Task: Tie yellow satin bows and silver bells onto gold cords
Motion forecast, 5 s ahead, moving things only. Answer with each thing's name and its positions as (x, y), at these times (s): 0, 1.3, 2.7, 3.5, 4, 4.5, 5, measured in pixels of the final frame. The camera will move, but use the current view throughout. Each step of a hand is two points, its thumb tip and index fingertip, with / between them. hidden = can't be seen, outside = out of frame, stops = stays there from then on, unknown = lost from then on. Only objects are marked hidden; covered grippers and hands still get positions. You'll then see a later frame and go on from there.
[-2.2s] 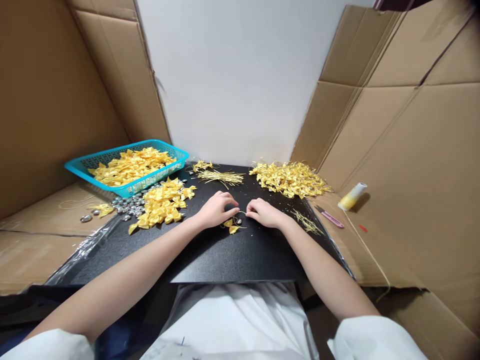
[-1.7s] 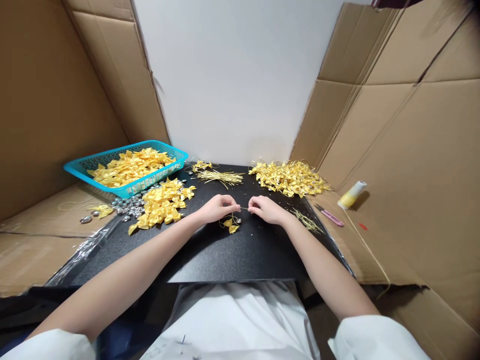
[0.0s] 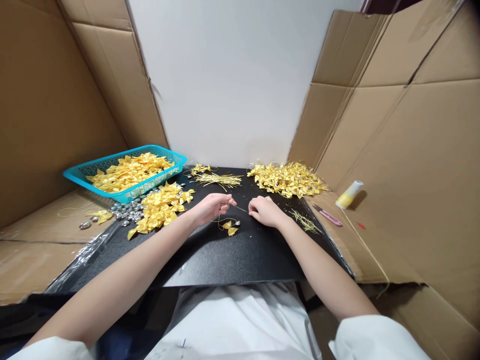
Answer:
left hand: (232, 196)/(233, 204) (239, 207)/(239, 207) (241, 206)/(240, 210) (240, 207)/(238, 211) (240, 205)/(238, 211) (238, 204)/(236, 210) (235, 205)/(235, 211)
right hand: (250, 214)/(251, 215) (243, 205)/(242, 208) (241, 209)/(242, 206) (242, 206)/(244, 209) (239, 209)/(239, 208) (240, 207)/(240, 210) (240, 208)/(241, 212)

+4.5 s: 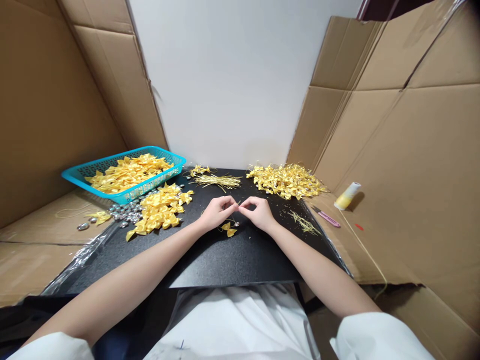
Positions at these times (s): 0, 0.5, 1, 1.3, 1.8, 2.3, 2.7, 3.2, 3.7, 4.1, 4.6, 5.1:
right hand: (239, 208)/(240, 211) (239, 209)/(241, 213) (240, 206)/(243, 212) (240, 206)/(244, 211) (240, 206)/(243, 210) (240, 207)/(243, 211) (241, 207)/(242, 210) (241, 207)/(246, 208) (246, 202)/(249, 200) (243, 204)/(245, 204) (244, 207)/(243, 209) (242, 206)/(244, 203)

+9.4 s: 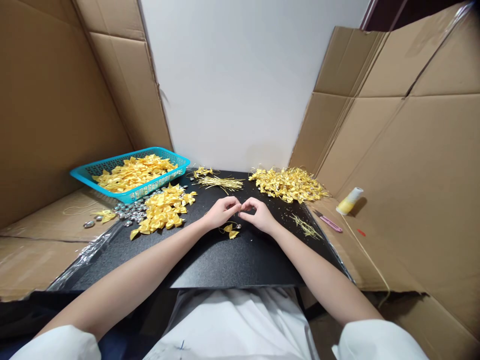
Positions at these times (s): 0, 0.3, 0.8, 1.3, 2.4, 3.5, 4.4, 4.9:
right hand: (239, 214)/(243, 212) (238, 212)/(244, 213) (240, 211)/(243, 212) (241, 207)/(242, 211) (249, 201)/(249, 206) (246, 202)/(248, 207) stops

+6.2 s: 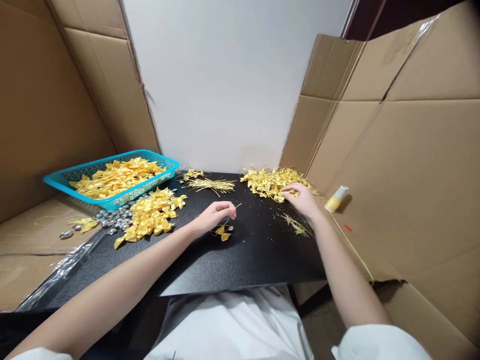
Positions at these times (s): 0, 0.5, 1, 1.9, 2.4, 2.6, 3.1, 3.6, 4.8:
thin gold wire tie: (238, 206) (249, 214) (287, 211) (301, 216) (302, 216) (302, 216) (300, 212) (263, 182) (228, 202)
pink thread snips: (315, 217) (312, 212) (295, 227) (305, 227) (306, 227) (307, 228) (316, 220) hidden (322, 229)
left hand: (235, 210)/(232, 218) (245, 219)/(243, 228) (279, 215)/(277, 222) (292, 219)/(290, 226) (293, 219)/(291, 226) (294, 218)/(291, 225) (291, 214)/(289, 221) (262, 180)/(261, 186) (208, 207)/(208, 209)
right hand: (281, 195)/(281, 196) (312, 212)/(315, 216) (296, 228)/(291, 235) (303, 224)/(299, 230) (304, 224)/(299, 230) (305, 223)/(300, 230) (315, 219)/(312, 224) (295, 218)/(292, 218) (237, 216)/(237, 215)

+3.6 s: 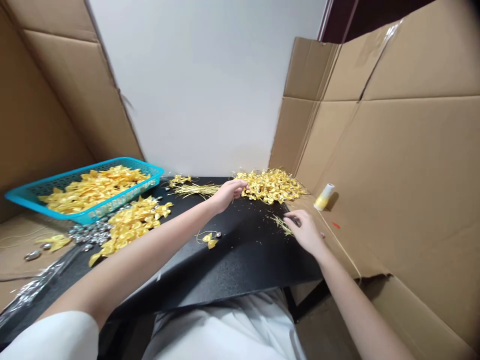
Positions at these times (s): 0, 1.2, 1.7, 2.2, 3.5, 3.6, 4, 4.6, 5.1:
thin gold wire tie: (247, 186) (214, 208) stops
yellow satin bow with bell and gold cord: (210, 240) (210, 240) (210, 240) (210, 240) (221, 232) (226, 225) (222, 231) (219, 230) (218, 230)
left hand: (247, 184)/(247, 189) (194, 214)/(195, 216) (199, 216)/(200, 217) (210, 218)/(210, 215) (208, 226)/(211, 222) (209, 227)/(215, 221) (216, 229)/(217, 225) (216, 220)/(213, 227) (214, 218)/(212, 223)
right hand: (283, 219)/(281, 219) (225, 221)/(226, 220) (223, 214)/(225, 218) (226, 219)/(226, 218) (224, 221)/(224, 222) (225, 219)/(224, 220) (223, 221)/(222, 221) (221, 225)/(220, 223) (227, 228)/(222, 226)

